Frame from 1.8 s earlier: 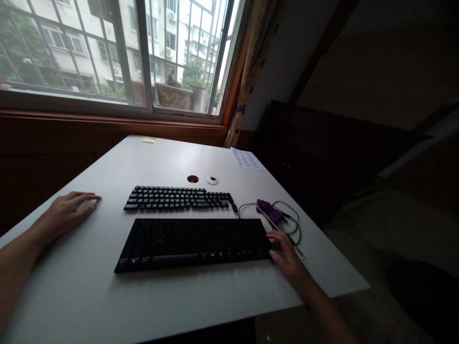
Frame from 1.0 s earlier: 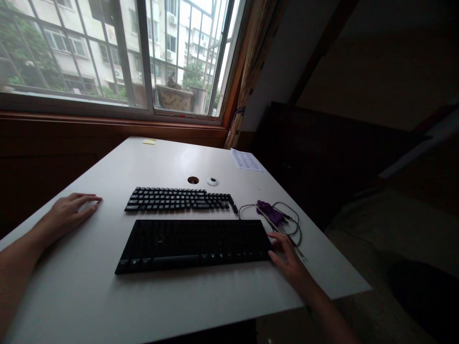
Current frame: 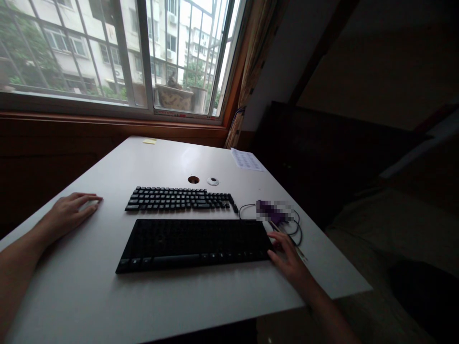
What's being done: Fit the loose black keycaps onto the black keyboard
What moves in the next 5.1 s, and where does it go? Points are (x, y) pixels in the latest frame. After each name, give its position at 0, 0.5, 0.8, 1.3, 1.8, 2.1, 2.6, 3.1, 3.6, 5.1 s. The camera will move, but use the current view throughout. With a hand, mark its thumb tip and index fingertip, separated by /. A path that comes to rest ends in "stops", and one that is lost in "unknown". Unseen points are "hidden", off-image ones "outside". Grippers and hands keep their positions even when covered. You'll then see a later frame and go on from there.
tall black keycap: (236, 209) (236, 209) (236, 209) (236, 209) (233, 208) (234, 209) (234, 209) (234, 210) (237, 210) (274, 247)
right hand: (271, 250)/(268, 236) (261, 224)/(257, 218) (242, 213)/(241, 207) (238, 212)/(235, 206) (236, 213)/(233, 207) (236, 214)/(233, 209) (236, 216)/(232, 207) (236, 216)/(233, 208) (238, 215)/(235, 208) (276, 254)/(270, 243)

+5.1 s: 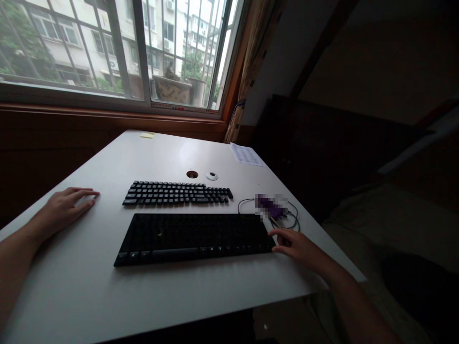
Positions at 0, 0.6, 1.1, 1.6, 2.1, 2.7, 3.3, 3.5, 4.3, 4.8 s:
right hand: (274, 247)/(269, 237) (276, 231)/(272, 222) (268, 230)/(266, 223) stops

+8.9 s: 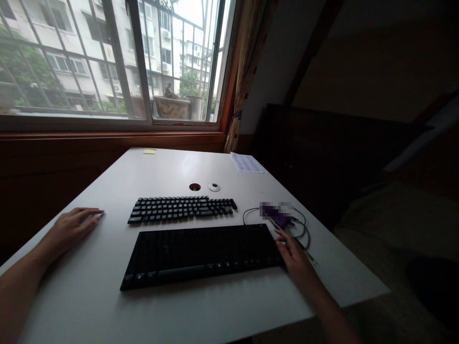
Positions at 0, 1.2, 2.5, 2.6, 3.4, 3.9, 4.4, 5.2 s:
left hand: (98, 218)/(102, 212) (100, 220)/(105, 214) (128, 225)/(134, 219) (128, 225)/(135, 219) (128, 224)/(135, 218) (128, 225)/(136, 219) (128, 226)/(135, 221) (129, 228)/(134, 224)

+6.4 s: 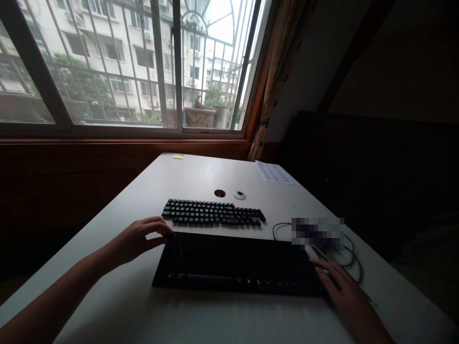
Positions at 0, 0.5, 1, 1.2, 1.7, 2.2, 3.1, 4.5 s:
wide black keycap: (170, 236) (169, 263) (169, 266) (169, 267) (169, 265) (170, 267) (168, 261) (169, 266)
left hand: (167, 240)/(171, 236) (164, 266)/(170, 264) (163, 269)/(169, 268) (164, 268)/(169, 270) (164, 269)/(170, 267) (165, 268)/(171, 267) (162, 261)/(165, 260) (163, 268)/(167, 271)

